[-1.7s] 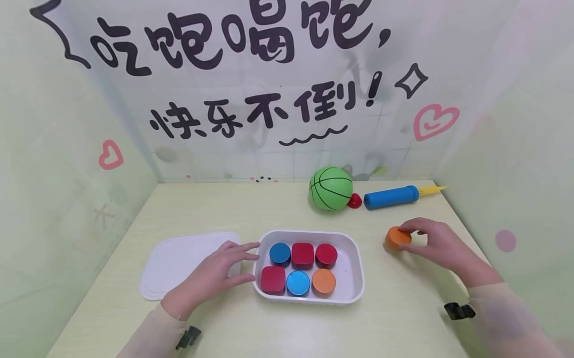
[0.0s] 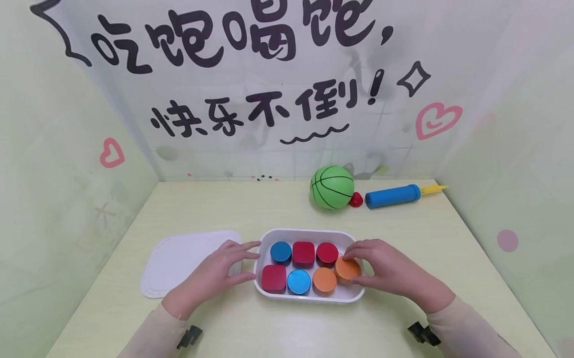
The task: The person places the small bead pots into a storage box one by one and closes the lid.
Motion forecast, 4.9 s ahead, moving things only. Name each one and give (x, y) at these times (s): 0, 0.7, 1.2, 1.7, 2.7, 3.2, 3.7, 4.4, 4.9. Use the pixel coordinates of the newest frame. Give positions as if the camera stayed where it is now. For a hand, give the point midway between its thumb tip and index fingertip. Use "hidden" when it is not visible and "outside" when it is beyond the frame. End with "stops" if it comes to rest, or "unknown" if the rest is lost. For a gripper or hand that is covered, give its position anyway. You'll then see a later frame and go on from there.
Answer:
left hand: (260, 269) (260, 269) (260, 269) (260, 269) (195, 250) (152, 251) (148, 262) stops
right hand: (348, 274) (345, 278) (351, 260) (360, 258) stops

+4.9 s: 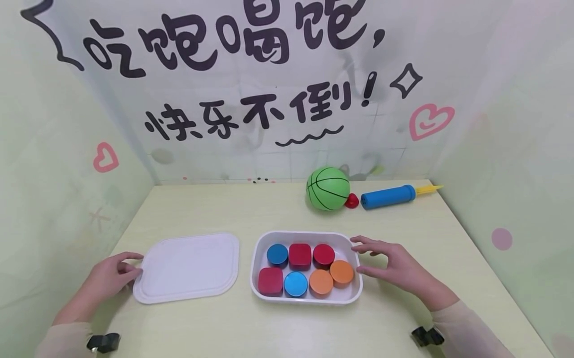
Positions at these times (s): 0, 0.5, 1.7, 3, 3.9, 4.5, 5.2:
white storage box lid: (188, 266) (188, 267) (200, 238) (295, 273) (298, 271) (301, 240) (303, 234)
left hand: (140, 266) (140, 265) (146, 238) (239, 250) (238, 252) (238, 246) (244, 235)
right hand: (356, 261) (356, 261) (356, 260) (359, 256) (365, 258) (368, 253) (364, 250)

